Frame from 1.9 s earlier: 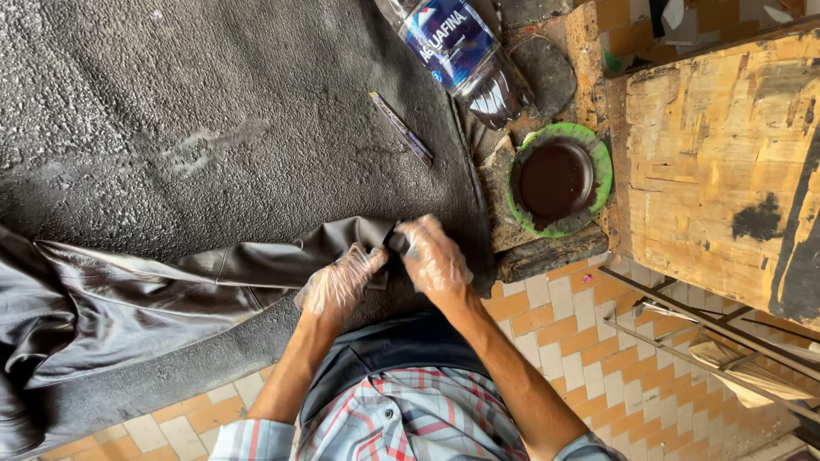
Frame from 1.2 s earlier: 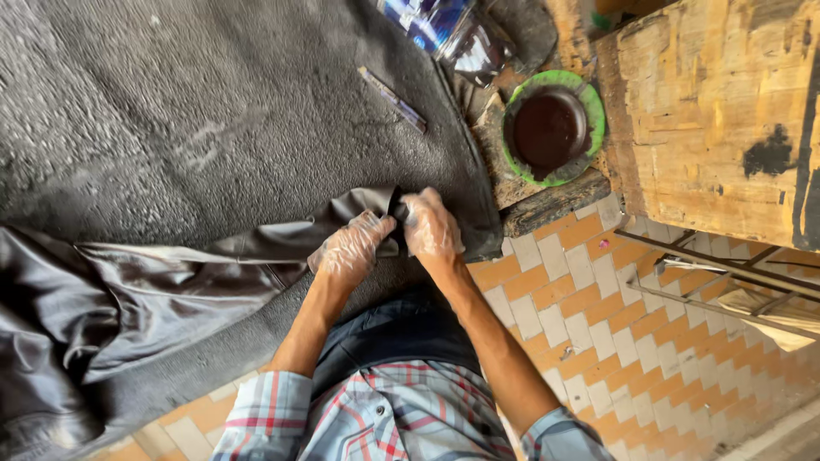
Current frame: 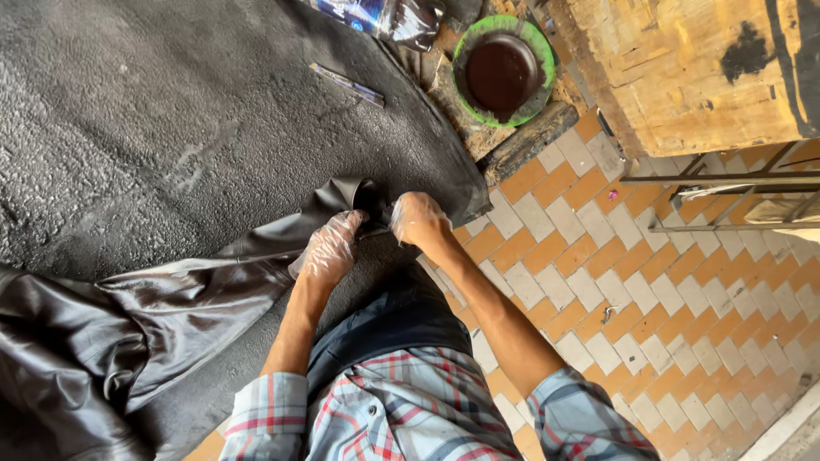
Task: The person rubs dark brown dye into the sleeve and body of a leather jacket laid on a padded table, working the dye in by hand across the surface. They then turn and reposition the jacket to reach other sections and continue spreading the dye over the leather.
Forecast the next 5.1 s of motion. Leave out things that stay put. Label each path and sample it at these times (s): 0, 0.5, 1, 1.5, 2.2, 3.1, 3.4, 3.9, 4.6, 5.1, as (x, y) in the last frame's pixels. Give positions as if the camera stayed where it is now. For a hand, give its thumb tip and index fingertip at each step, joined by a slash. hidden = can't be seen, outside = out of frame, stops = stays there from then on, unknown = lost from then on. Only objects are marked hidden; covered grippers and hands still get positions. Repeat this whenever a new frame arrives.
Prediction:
dark brown leather jacket: (141, 327) (129, 327) (88, 332) (85, 338) (137, 325) (186, 296) (188, 296) (196, 303) (202, 291) (193, 298)
small dark dye sponge: (387, 214) (404, 211) (409, 207) (405, 188) (457, 159) (376, 155) (380, 172) (369, 144) (358, 152) (356, 146)
left hand: (347, 238)/(363, 217) (356, 233)/(354, 225) (310, 240)/(298, 218) (321, 238)/(332, 219) (325, 180)/(336, 160) (352, 206)/(356, 187) (353, 198)/(357, 179) (382, 208)/(391, 187) (363, 213)/(370, 186) (363, 212)/(371, 187)
right hand: (390, 208)/(398, 201) (419, 232)/(412, 202) (408, 221)/(410, 201) (397, 212)/(400, 177) (452, 174)/(459, 144) (385, 162)/(378, 139) (390, 171)/(382, 156) (377, 158)/(374, 130) (366, 162)/(364, 151) (365, 157)/(362, 142)

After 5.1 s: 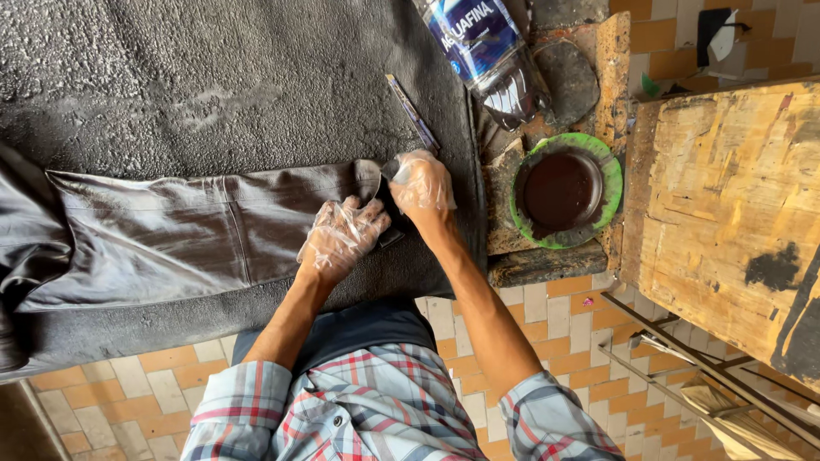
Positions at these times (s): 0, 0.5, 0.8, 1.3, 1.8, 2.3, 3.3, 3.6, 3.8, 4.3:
dark brown leather jacket: (147, 241) (152, 242) (154, 240) (140, 242) (55, 247) (49, 242) (42, 238) (32, 238) (40, 231) outside
small dark dye sponge: (392, 169) (440, 201) (420, 222) (440, 239) hidden hidden (443, 245) stops
left hand: (363, 236)/(384, 215) (358, 239)/(386, 212) (359, 236)/(385, 212) (367, 216)/(364, 202) (338, 244)/(329, 215) (286, 221)/(292, 218) (334, 274)/(336, 264) (336, 287)/(332, 281) (338, 299)/(330, 285) (286, 259)/(291, 260)
right hand: (395, 184)/(400, 169) (429, 217)/(436, 197) (420, 229)/(428, 203) (441, 228)/(444, 204) (363, 196)/(363, 177) (375, 217)/(351, 204) (398, 261)/(398, 246) (376, 274)/(375, 259) (384, 268)/(390, 252) (367, 279)/(367, 270)

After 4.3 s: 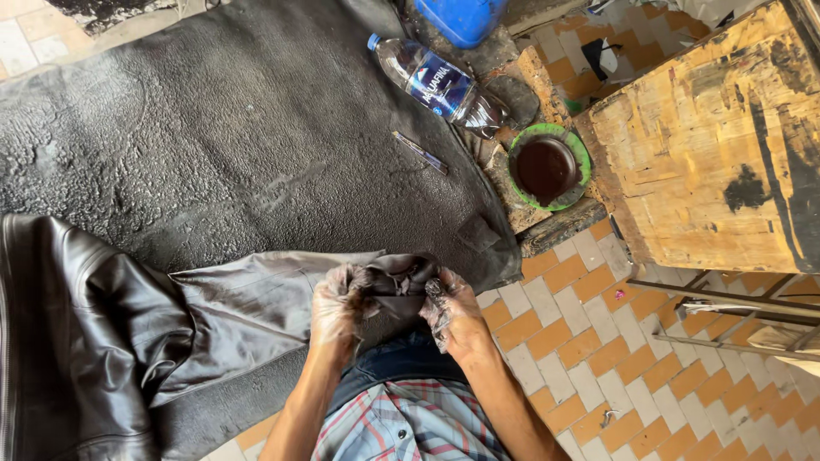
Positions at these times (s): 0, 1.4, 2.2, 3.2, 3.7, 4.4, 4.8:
dark brown leather jacket: (147, 327) (83, 348) (70, 346) (92, 342) (86, 344) (75, 345) (78, 347)
left hand: (366, 275)/(370, 274) (315, 295)/(337, 294) (314, 278)/(328, 277) (344, 296)/(351, 302) (319, 294)/(333, 283) (301, 282)/(323, 291) (322, 282)/(333, 288)
right hand: (426, 285)/(424, 276) (409, 314)/(394, 275) (405, 260)/(391, 254) (409, 265)/(396, 254) (422, 264)/(397, 265) (416, 258)/(404, 266) (422, 266)/(402, 272)

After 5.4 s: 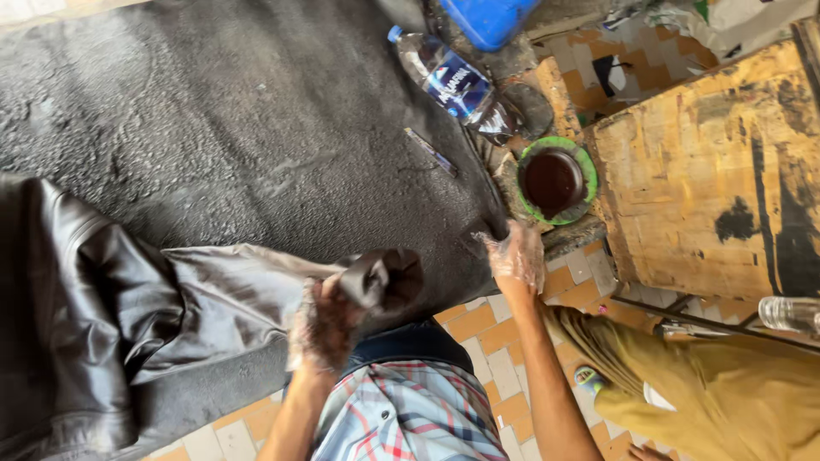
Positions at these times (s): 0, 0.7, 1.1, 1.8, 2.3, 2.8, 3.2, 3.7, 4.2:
dark brown leather jacket: (128, 314) (92, 310) (91, 310) (68, 319) (54, 317) (59, 319) outside outside outside
small dark dye sponge: (482, 241) (396, 255) (388, 250) (382, 287) (420, 257) (397, 273) (311, 320) (300, 271) (268, 331)
left hand: (314, 287)/(341, 281) (355, 263)/(385, 242) (392, 281)/(392, 249) (414, 303)/(389, 264) (321, 272)/(342, 228) (218, 278)/(267, 231) (182, 301)/(248, 249) (186, 314)/(257, 290) (201, 308)/(258, 277)
right hand: (488, 239)/(507, 224) (409, 266)/(412, 245) (413, 268)/(411, 247) (402, 291)/(394, 265) (431, 266)/(436, 239) (407, 280)/(411, 261) (329, 327)/(309, 315) (320, 275)/(312, 256) (318, 331)/(301, 311)

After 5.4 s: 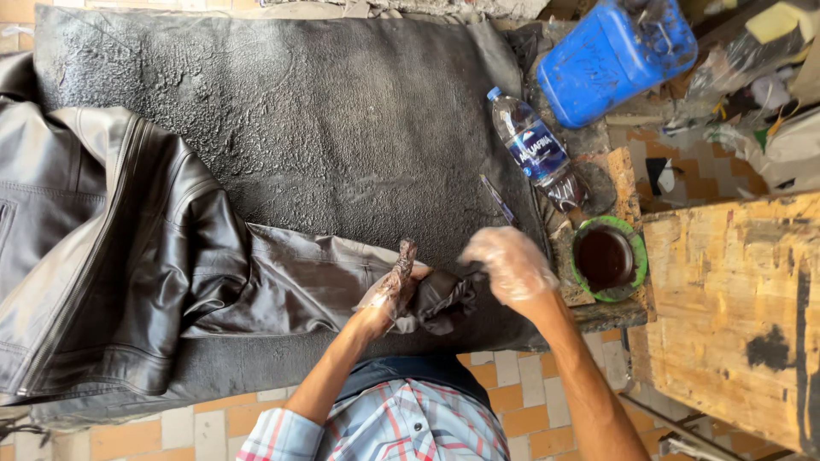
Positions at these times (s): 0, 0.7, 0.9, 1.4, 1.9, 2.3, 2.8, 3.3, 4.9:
dark brown leather jacket: (141, 256) (121, 247) (130, 264) (134, 247) (185, 225) (164, 213) (49, 280) (135, 290) hidden
small dark dye sponge: (471, 270) (490, 290) (446, 301) (445, 306) (467, 260) (481, 248) (406, 301) (519, 341) hidden
left hand: (415, 277)/(424, 266) (298, 292)/(314, 272) (248, 344)/(239, 355) (200, 349)/(187, 323) (134, 293)/(114, 276) (71, 292)/(72, 276) outside unknown
right hand: (488, 262)/(462, 260) (492, 301)/(493, 283) (451, 312)/(441, 287) (449, 309)/(451, 282) (464, 264)/(474, 236) (472, 260)/(495, 226) (404, 309)/(397, 279) (511, 328)/(508, 316) unknown

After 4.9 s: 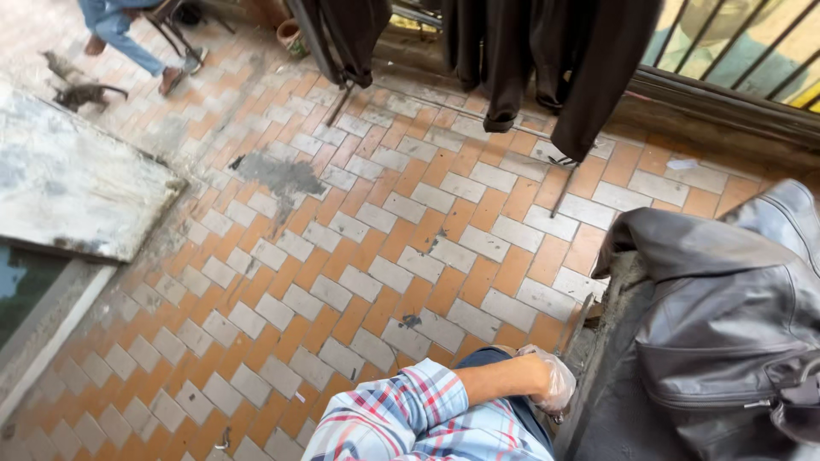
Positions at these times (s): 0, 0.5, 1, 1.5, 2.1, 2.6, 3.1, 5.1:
dark brown leather jacket: hidden (819, 398) (774, 416) (796, 412) outside outside outside (819, 451)
left hand: (558, 414)/(551, 401) (618, 460)/(617, 446) outside (765, 442)/outside outside outside outside outside

